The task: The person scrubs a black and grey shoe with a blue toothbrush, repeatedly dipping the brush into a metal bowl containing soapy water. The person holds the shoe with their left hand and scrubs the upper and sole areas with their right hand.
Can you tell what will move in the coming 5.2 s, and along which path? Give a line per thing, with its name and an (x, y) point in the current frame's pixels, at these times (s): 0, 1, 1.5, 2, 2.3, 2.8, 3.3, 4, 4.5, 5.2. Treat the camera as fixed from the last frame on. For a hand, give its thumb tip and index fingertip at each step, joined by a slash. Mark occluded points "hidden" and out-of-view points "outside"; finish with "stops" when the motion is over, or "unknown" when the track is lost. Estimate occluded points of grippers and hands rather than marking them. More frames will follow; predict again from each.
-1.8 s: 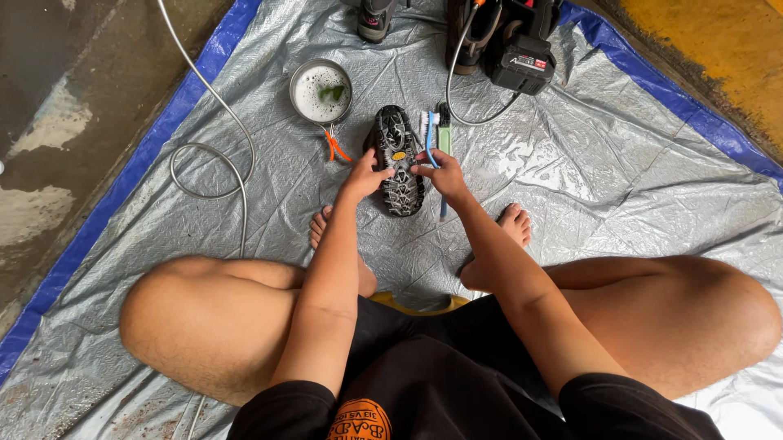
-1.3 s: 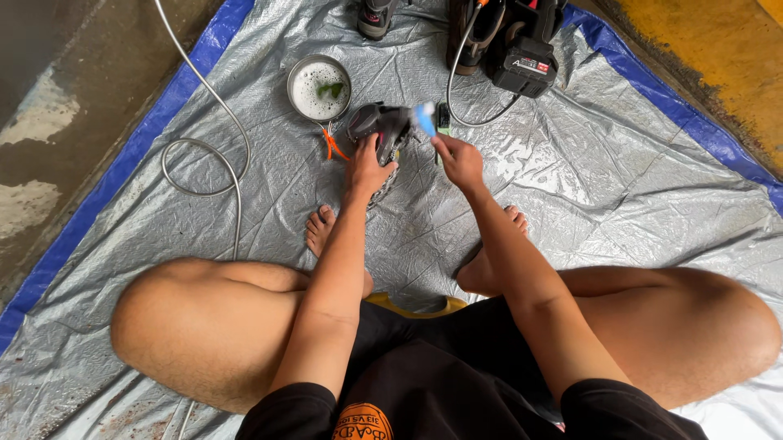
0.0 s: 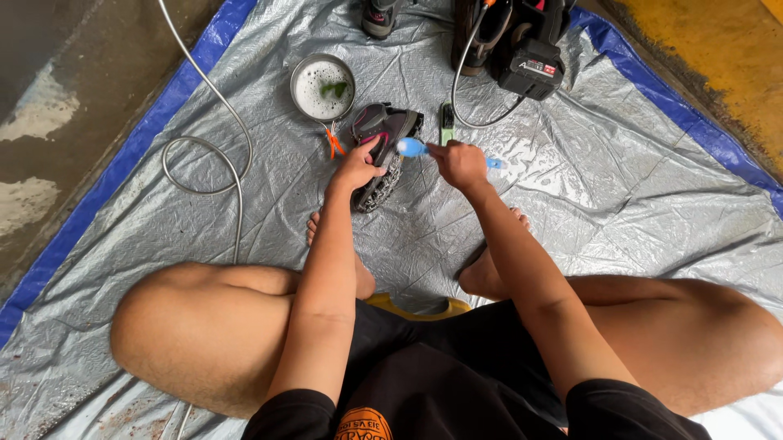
blue toothbrush: (450, 154) (433, 158) (434, 153) (444, 149) (419, 167) (453, 150) (444, 152) (448, 162) (442, 162) (435, 155)
right hand: (432, 156)/(425, 152) (409, 171)/(419, 172) (399, 170)/(432, 164) (407, 162)/(440, 155) (386, 190)/(414, 174) (414, 159)/(446, 152) (406, 162)/(440, 157) (411, 173)/(441, 170) (406, 178)/(440, 169) (399, 165)/(434, 161)

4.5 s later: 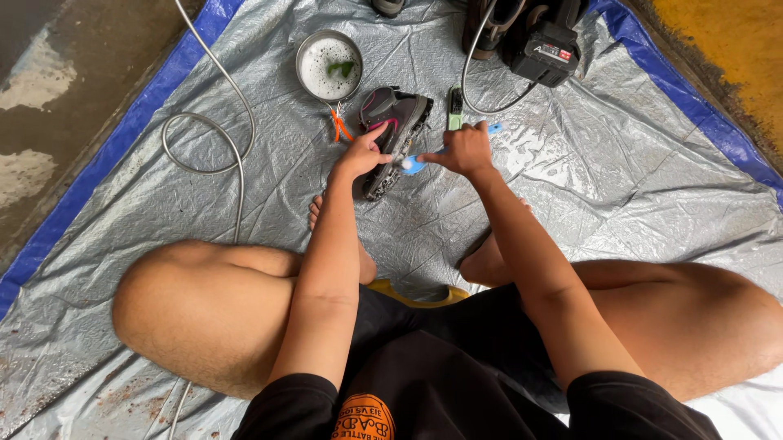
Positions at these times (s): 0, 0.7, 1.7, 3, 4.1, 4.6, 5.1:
blue toothbrush: (451, 147) (445, 139) (457, 144) (449, 152) (473, 122) (440, 133) (420, 159)
left hand: (392, 159)/(389, 125) (391, 161)/(388, 126) (391, 160)/(388, 125) (391, 161)/(388, 128) (402, 161)/(395, 120) (401, 157)/(372, 119) (360, 108)/(338, 99)
right hand: (414, 161)/(449, 154) (407, 148)/(442, 145) (424, 132)/(444, 147) (419, 142)/(436, 156) (442, 107)/(465, 123) (427, 110)/(414, 122) (414, 156)/(405, 141)

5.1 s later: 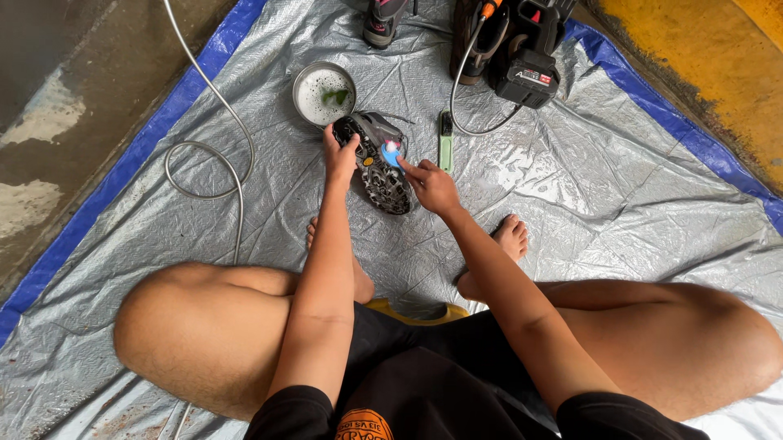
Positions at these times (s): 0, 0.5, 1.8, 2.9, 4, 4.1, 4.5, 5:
black and grey shoe: (377, 163) (374, 166) (377, 171) (389, 142) (385, 148) stops
blue toothbrush: (412, 178) (397, 175) (401, 179) (422, 152) (419, 163) (409, 175) (408, 162) (409, 162)
left hand: (354, 132)/(333, 123) (356, 130)/(338, 120) (348, 133)/(340, 131) (385, 146)/(373, 91) (379, 152)/(367, 97) (376, 152)/(362, 99) stops
right hand: (406, 175)/(398, 162) (390, 170)/(379, 152) (389, 177)/(379, 165) (415, 143)/(411, 124) (409, 161)/(403, 139) (403, 172)/(393, 155) (399, 163)/(389, 145) (402, 161)/(391, 144)

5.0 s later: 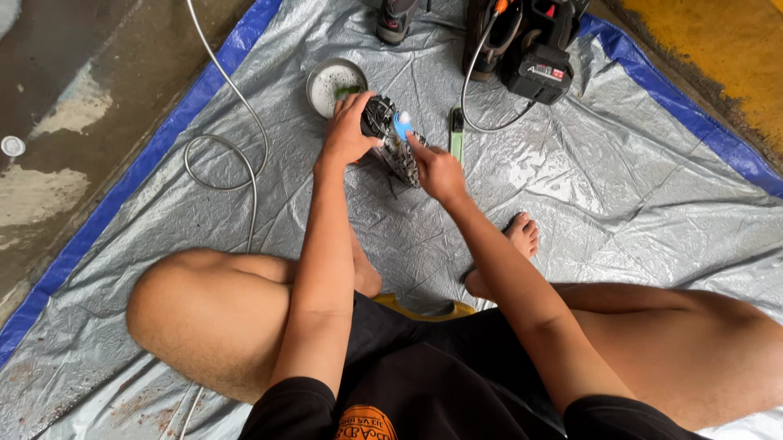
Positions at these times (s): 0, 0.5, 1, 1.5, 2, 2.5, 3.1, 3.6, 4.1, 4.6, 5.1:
black and grey shoe: (391, 142) (392, 141) (392, 143) (400, 133) (396, 134) (396, 133) (397, 136) (401, 138) (401, 139) (406, 134) (409, 138)
blue toothbrush: (421, 155) (423, 158) (419, 153) (418, 147) (415, 169) (430, 160) (440, 143) (456, 129) (444, 140) (449, 140) (454, 147)
left hand: (382, 145)/(374, 92) (378, 147)/(369, 96) (382, 150)/(377, 101) (391, 143)/(387, 92) (380, 144)/(377, 95) (382, 144)/(378, 89) (387, 143)/(381, 89) (385, 148)/(384, 97) (386, 147)/(387, 97) (391, 140)/(394, 90) (393, 141)/(400, 90)
right hand: (414, 154)/(403, 137) (415, 159)/(406, 139) (412, 151)/(403, 132) (411, 145)/(405, 124) (406, 165)/(398, 146) (415, 157)/(399, 145) (417, 144)/(406, 134) (438, 128)/(420, 118) (429, 140)/(409, 130) (431, 139)/(414, 128) (434, 143)/(420, 131)

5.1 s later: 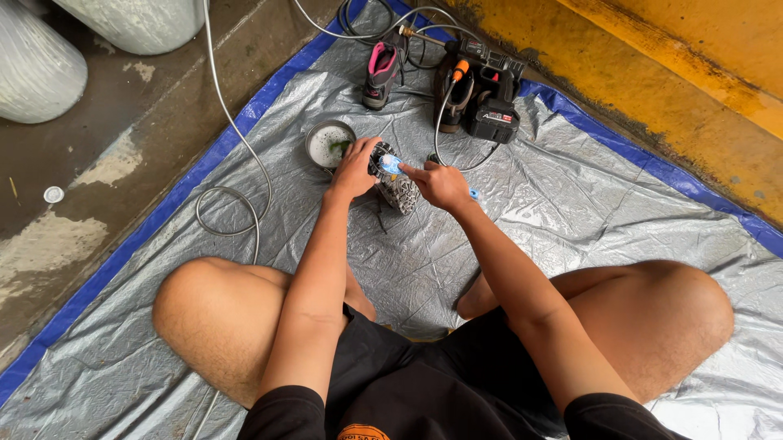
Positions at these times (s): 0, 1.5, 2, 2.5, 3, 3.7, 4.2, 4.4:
blue toothbrush: (429, 180) (429, 179) (433, 171) (432, 167) (430, 164) (440, 149) stops
left hand: (378, 181)/(381, 139) (376, 177)/(386, 138) (375, 184)/(381, 141) (377, 165)/(389, 127) (376, 165)/(385, 126) (378, 165)/(386, 125) (379, 167)/(387, 128) (381, 171)/(388, 130)
right hand: (412, 177)/(400, 168) (400, 167)/(415, 176) (405, 155)/(420, 171) (402, 154)/(419, 168) (399, 152)/(417, 166) (408, 139)/(428, 151) stops

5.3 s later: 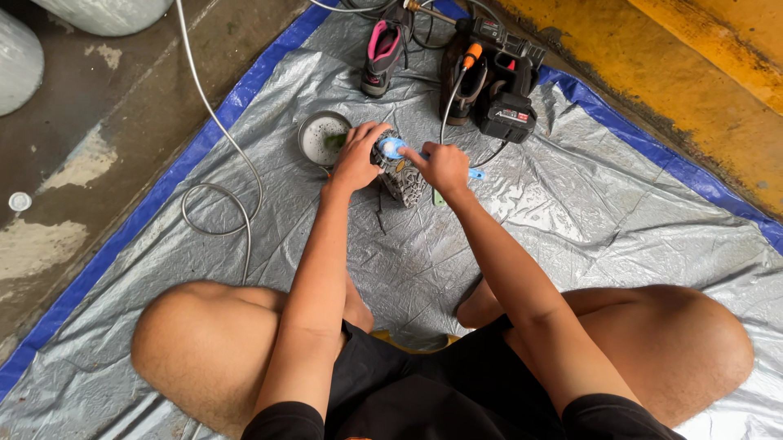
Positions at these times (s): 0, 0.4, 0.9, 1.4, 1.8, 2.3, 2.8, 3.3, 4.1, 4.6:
blue toothbrush: (432, 161) (434, 162) (433, 163) (435, 161) (432, 161) (432, 162) (428, 167) (439, 148) (437, 136) (434, 135)
right hand: (398, 154)/(422, 164) (400, 153)/(424, 164) (403, 151)/(426, 162) (405, 148)/(427, 159) (401, 149)/(423, 159) (400, 150)/(423, 163) (397, 159)/(422, 169) (405, 147)/(432, 151) (398, 157)/(422, 146) (399, 160)/(427, 142)

